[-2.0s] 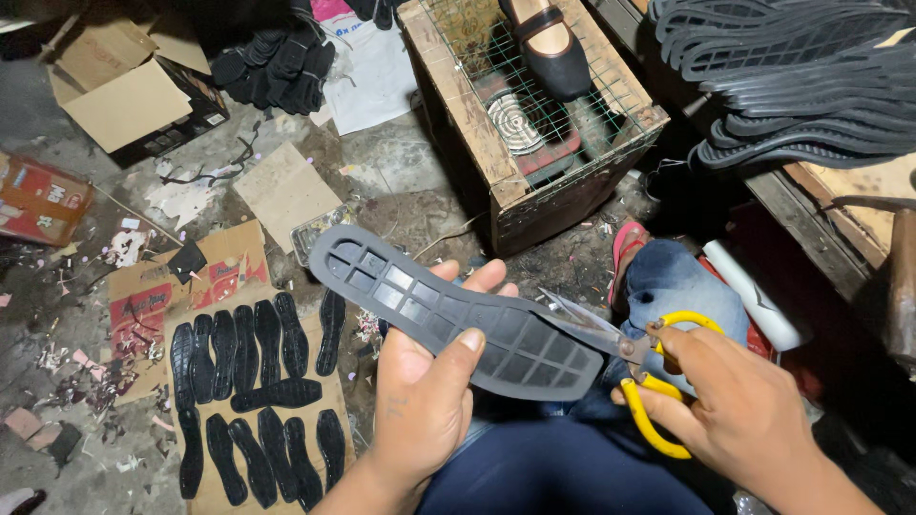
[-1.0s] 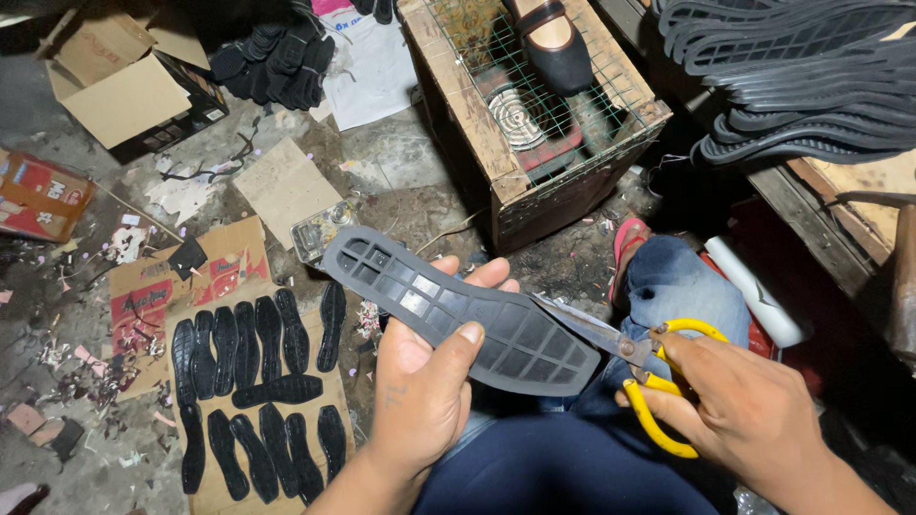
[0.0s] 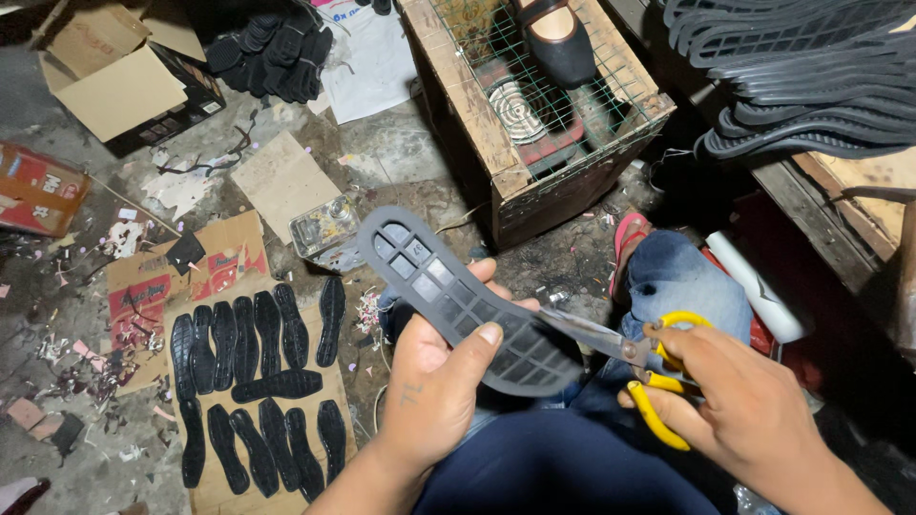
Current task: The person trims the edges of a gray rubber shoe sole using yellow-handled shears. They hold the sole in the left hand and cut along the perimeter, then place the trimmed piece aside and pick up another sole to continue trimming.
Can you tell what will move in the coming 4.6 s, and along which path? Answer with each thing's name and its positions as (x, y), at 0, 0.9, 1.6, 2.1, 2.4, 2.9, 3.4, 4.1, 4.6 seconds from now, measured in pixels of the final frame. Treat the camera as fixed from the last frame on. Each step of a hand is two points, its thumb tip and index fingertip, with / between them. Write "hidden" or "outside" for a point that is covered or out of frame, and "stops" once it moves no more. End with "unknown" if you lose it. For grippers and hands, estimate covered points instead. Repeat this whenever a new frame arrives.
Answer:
yellow-handled shears: (634, 353) (621, 351) (617, 356) (619, 357) (607, 353) (604, 352) (608, 350) (624, 345) (654, 326)
gray rubber shoe sole: (467, 305) (482, 313) (482, 317) (476, 311) (480, 316) (484, 314) (486, 314) (470, 296) (565, 368)
left hand: (491, 331)/(489, 271) (506, 332)/(502, 274) (506, 336)/(502, 277) (495, 328)/(499, 279) (486, 314)/(494, 277) (492, 315)/(497, 279) (494, 311)/(501, 276) (470, 306)/(482, 287) (518, 350)/(551, 317)
right hand: (635, 398)/(659, 339) (627, 397)/(642, 327) (625, 401)/(643, 343) (628, 399)/(639, 345) (612, 399)/(629, 336) (610, 396)/(627, 337) (618, 393)/(636, 338) (629, 391)/(642, 336) (659, 366)/(619, 329)

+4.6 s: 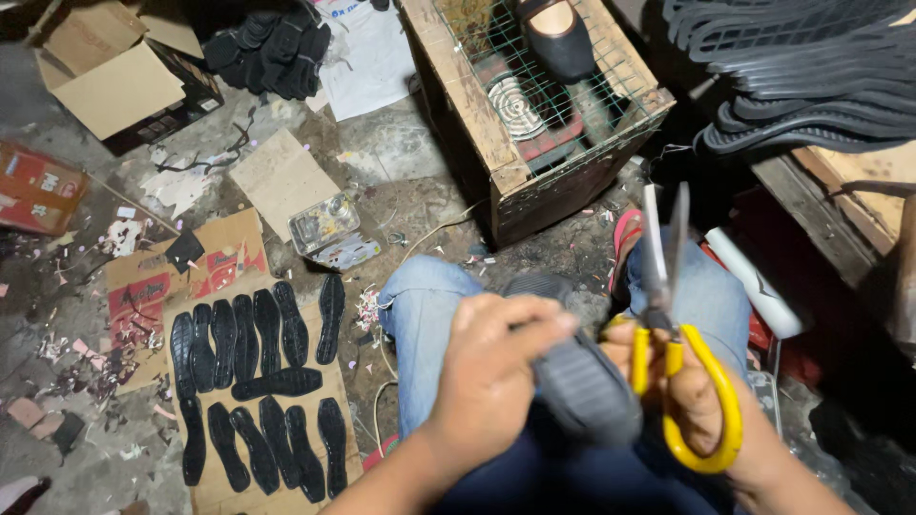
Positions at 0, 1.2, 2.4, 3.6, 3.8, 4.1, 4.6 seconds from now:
yellow-handled shears: (660, 326) (624, 480) (640, 328) (627, 360) (649, 351) (659, 332) (659, 347)
gray rubber shoe sole: (572, 369) (496, 359) (515, 316) (530, 307) (529, 314) (577, 334) (514, 310)
left hand: (526, 351)/(560, 319) (492, 385)/(515, 359) (491, 324)/(514, 261) (439, 294)/(507, 264) (441, 293)/(463, 262) (501, 373)/(538, 355) (419, 255)/(416, 206)
right hand: (665, 366)/(624, 329) outside/(591, 476) (608, 390)/(595, 359) (586, 409)/(599, 374) (601, 388)/(625, 352) (609, 377)/(627, 350) (621, 398)/(625, 360)

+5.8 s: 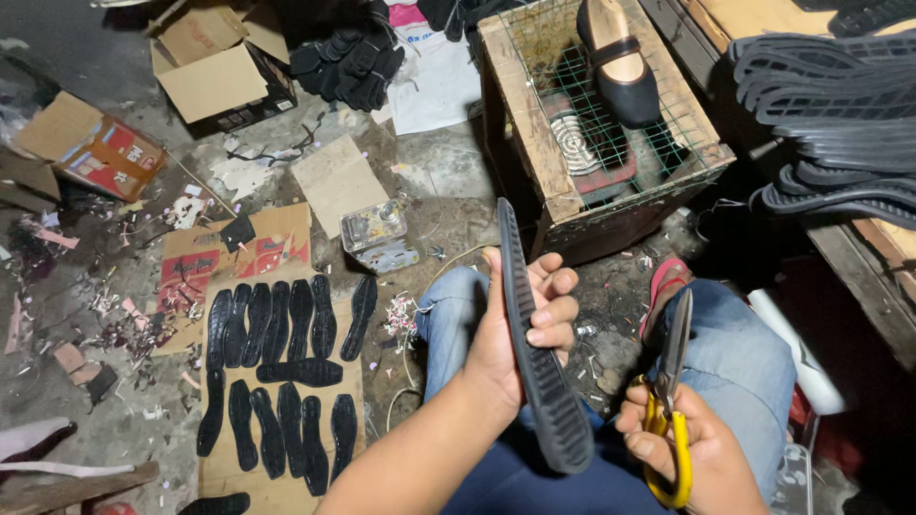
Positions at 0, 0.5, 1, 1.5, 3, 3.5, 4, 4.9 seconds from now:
yellow-handled shears: (666, 393) (697, 386) (707, 351) (680, 360) (659, 377) (716, 296) (804, 279) (710, 326)
gray rubber shoe sole: (532, 343) (566, 307) (586, 270) (567, 278) (443, 274) (606, 360) (665, 348) (620, 339)
left hand: (485, 252)/(551, 263) (526, 290)/(539, 257) (628, 334)/(627, 270) (531, 262)/(567, 267) (540, 285)/(480, 218) (631, 340)/(646, 316) (604, 292)/(628, 246) (566, 295)/(611, 256)
right hand: (634, 438)/(633, 391) (639, 428)/(658, 382) (684, 388)/(663, 359) (678, 395)/(647, 355) (646, 407)/(632, 375) (669, 341)/(662, 295) (718, 343)/(728, 283) (712, 369)/(746, 307)

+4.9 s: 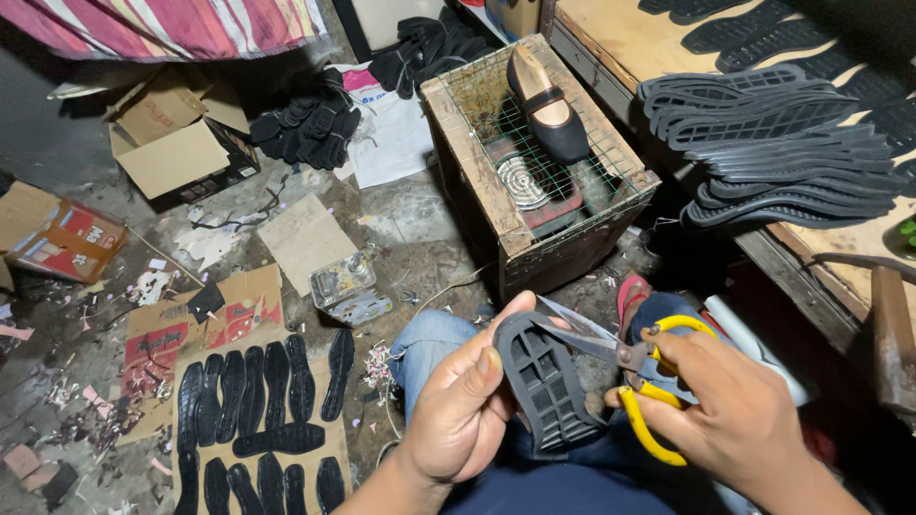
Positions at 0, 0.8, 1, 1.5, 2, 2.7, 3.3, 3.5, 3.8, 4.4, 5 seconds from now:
yellow-handled shears: (630, 358) (633, 366) (627, 362) (610, 352) (610, 352) (621, 358) (627, 362) (629, 365) (630, 368) (654, 393) (686, 383)
gray rubber shoe sole: (544, 383) (554, 393) (556, 397) (539, 385) (541, 386) (551, 391) (550, 397) (551, 401) (551, 403) (569, 388) (576, 348)
left hand: (488, 350)/(531, 304) (503, 353)/(543, 315) (505, 350)/(541, 312) (494, 336)/(535, 305) (495, 339)/(536, 308) (506, 344)/(551, 316) (504, 351)/(545, 322) (506, 355)/(549, 324) (507, 356)/(552, 327) (484, 344)/(507, 297) (486, 355)/(483, 336)
right hand: (638, 397)/(655, 336) (624, 403)/(662, 341) (619, 401)/(654, 339) (603, 389)/(636, 331) (607, 389)/(632, 333) (621, 396)/(643, 339) (628, 403)/(653, 341) (633, 405)/(654, 347) (632, 409)/(653, 350) (645, 437)/(646, 393) (671, 402)/(680, 359)

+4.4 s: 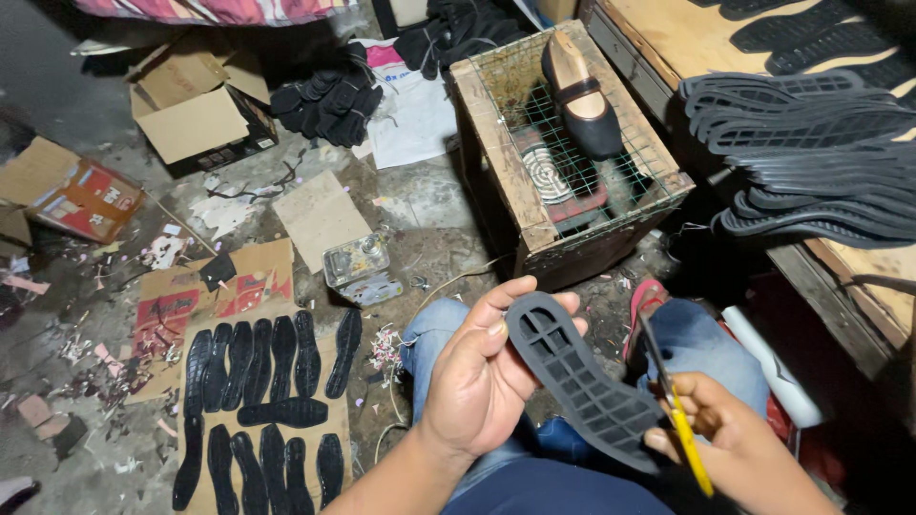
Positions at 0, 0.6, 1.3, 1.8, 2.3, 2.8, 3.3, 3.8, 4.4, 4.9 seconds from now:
yellow-handled shears: (670, 401) (709, 393) (660, 372) (649, 372) (903, 393) outside outside (871, 194) (838, 73) outside
gray rubber shoe sole: (584, 386) (593, 344) (554, 372) (574, 350) (813, 367) outside outside stops
left hand: (502, 331)/(531, 284) (503, 343)/(503, 323) (553, 388)/(545, 302) (583, 390)/(583, 339) (619, 412)/(626, 389) (591, 381)/(600, 367) (596, 369)/(601, 354) (574, 361)/(577, 346) (498, 370)/(499, 352) (485, 350)/(484, 330)
right hand: (656, 445)/(661, 400) (691, 412)/(705, 367) (642, 405)/(641, 383) (646, 392)/(618, 384) (817, 406)/(846, 379) outside outside (853, 220)/(893, 198) (837, 91)/(863, 64) outside

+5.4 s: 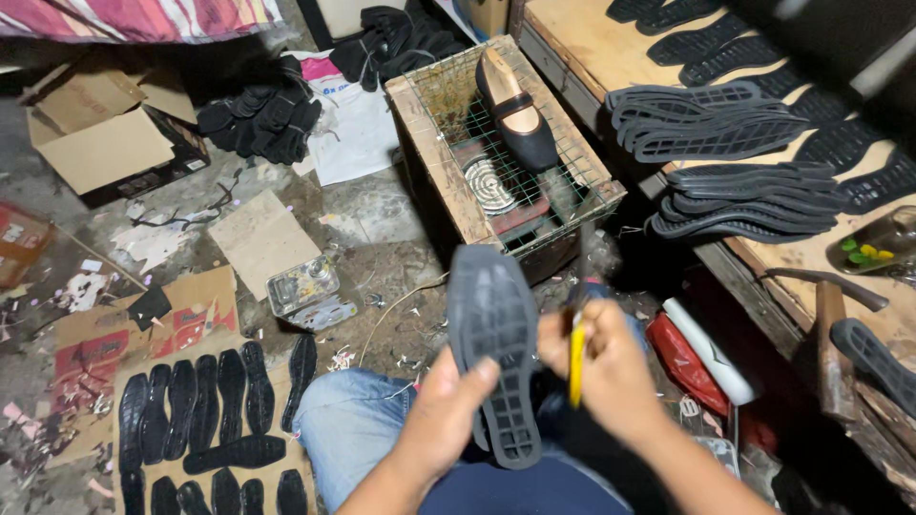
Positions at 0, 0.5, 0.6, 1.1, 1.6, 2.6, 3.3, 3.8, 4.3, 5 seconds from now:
yellow-handled shears: (578, 318) (561, 397) (559, 383) (728, 222) (789, 146) (583, 369) (602, 378) (599, 387) (608, 398) (587, 407)
gray rubber shoe sole: (494, 351) (503, 364) (493, 369) (472, 369) (470, 409) (465, 439) (474, 446) (484, 462) (490, 459) (507, 413)
gray rubber shoe sole: hidden hidden (542, 347) (656, 259) (759, 169) (750, 193) stops
left hand: (492, 366)/(508, 337) (512, 379)/(512, 340) (500, 366)/(517, 347) (467, 373)/(507, 348) (458, 390)/(491, 360) (475, 415)/(496, 368) (485, 426)/(513, 371) (496, 444)/(526, 388) (500, 450)/(524, 404) (497, 433)/(504, 406)
right hand: (545, 349)/(561, 321) (530, 409)/(547, 374) (536, 407)/(557, 373) (673, 245)/(695, 244) (756, 165)/(751, 192) (595, 422)/(607, 347) (620, 426)/(631, 356) (615, 438)/(625, 365) (625, 447)/(641, 383) (547, 435)/(560, 377)

